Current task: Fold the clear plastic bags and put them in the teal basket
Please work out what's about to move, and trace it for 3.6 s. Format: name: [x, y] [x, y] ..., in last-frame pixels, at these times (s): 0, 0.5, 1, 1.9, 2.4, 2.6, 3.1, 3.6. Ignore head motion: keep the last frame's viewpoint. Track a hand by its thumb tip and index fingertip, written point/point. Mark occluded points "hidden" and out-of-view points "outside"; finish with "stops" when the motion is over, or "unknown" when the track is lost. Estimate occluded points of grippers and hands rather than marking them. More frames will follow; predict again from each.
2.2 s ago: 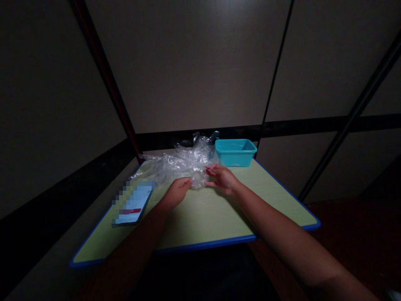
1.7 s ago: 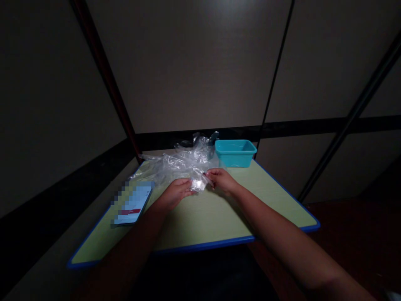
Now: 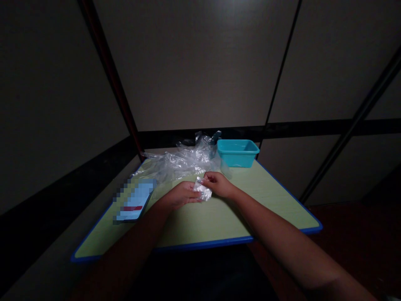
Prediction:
small folded clear plastic bag: [202, 190] [202, 192] [202, 192] [202, 191] [202, 190] [203, 190] [203, 190] [225, 147]
left hand: [204, 194]/[205, 191] [205, 195]/[205, 192] [205, 196]/[205, 192] [205, 193]/[204, 192] [206, 193]/[204, 192] [206, 193]/[204, 193] [207, 193]/[205, 193] [205, 182]/[206, 195]
right hand: [199, 182]/[207, 185] [199, 182]/[205, 185] [200, 182]/[204, 188] [201, 180]/[203, 183] [200, 179]/[205, 185] [202, 178]/[206, 184] [203, 180]/[208, 186] [227, 137]/[231, 144]

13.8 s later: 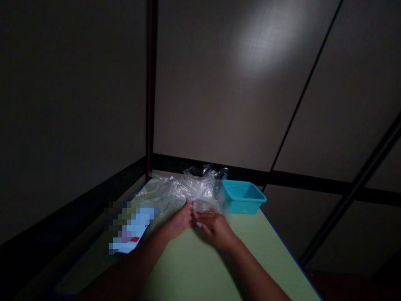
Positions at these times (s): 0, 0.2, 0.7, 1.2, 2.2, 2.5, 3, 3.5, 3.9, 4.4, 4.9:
clear plastic bag: [199, 207] [196, 217] [197, 230] [192, 232] [195, 233] [195, 231] [193, 231] [192, 226] [194, 222] [191, 222] [196, 222]
left hand: [191, 199]/[201, 203] [193, 205]/[194, 201] [200, 220]/[199, 220] [201, 220]/[199, 223] [202, 218]/[200, 220] [201, 218]/[196, 219] [193, 201]/[192, 212] [194, 214]/[190, 208] [193, 207]/[193, 212] [187, 200]/[181, 199] [190, 201]/[190, 207]
right hand: [199, 226]/[193, 225] [194, 235]/[204, 244] [203, 217]/[202, 220] [201, 218]/[202, 225] [204, 217]/[205, 215] [203, 218]/[205, 219] [202, 220]/[205, 223] [203, 215]/[207, 220] [209, 209]/[208, 208] [205, 216]/[207, 212] [209, 208]/[207, 204]

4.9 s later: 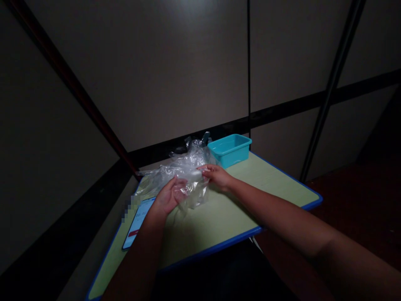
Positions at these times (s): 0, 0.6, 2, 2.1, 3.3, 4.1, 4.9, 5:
clear plastic bag: [193, 190] [194, 189] [186, 185] [188, 185] [194, 191] [190, 181] [195, 183] [195, 183]
left hand: [179, 176]/[182, 181] [184, 179]/[182, 182] [171, 173]/[179, 174] [176, 174]/[185, 177] [186, 188]/[184, 189] [164, 174]/[162, 177] [183, 183]/[184, 181] [182, 183]/[183, 181]
right hand: [200, 173]/[198, 171] [200, 177]/[204, 174] [208, 161]/[211, 161] [207, 161]/[208, 161] [204, 177]/[205, 178] [210, 161]/[212, 163] stops

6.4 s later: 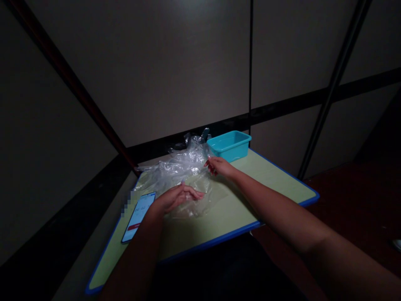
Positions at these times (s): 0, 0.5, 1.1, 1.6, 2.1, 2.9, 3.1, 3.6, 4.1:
clear plastic bag: [196, 194] [193, 199] [198, 203] [199, 203] [199, 203] [199, 203] [200, 203] [202, 202] [203, 198]
left hand: [187, 183]/[193, 195] [175, 170]/[182, 178] [191, 185]/[189, 189] [193, 186]/[192, 192] [188, 178]/[188, 176] [171, 169]/[175, 167] [162, 168]/[179, 164] [202, 209]/[200, 185] [200, 211]/[197, 183]
right hand: [205, 156]/[205, 167] [199, 181]/[199, 187] [206, 185]/[210, 191] [205, 186]/[206, 192] [205, 186]/[200, 182] [206, 184]/[203, 179] [206, 184]/[203, 180] [206, 165]/[201, 160] [209, 161]/[206, 166]

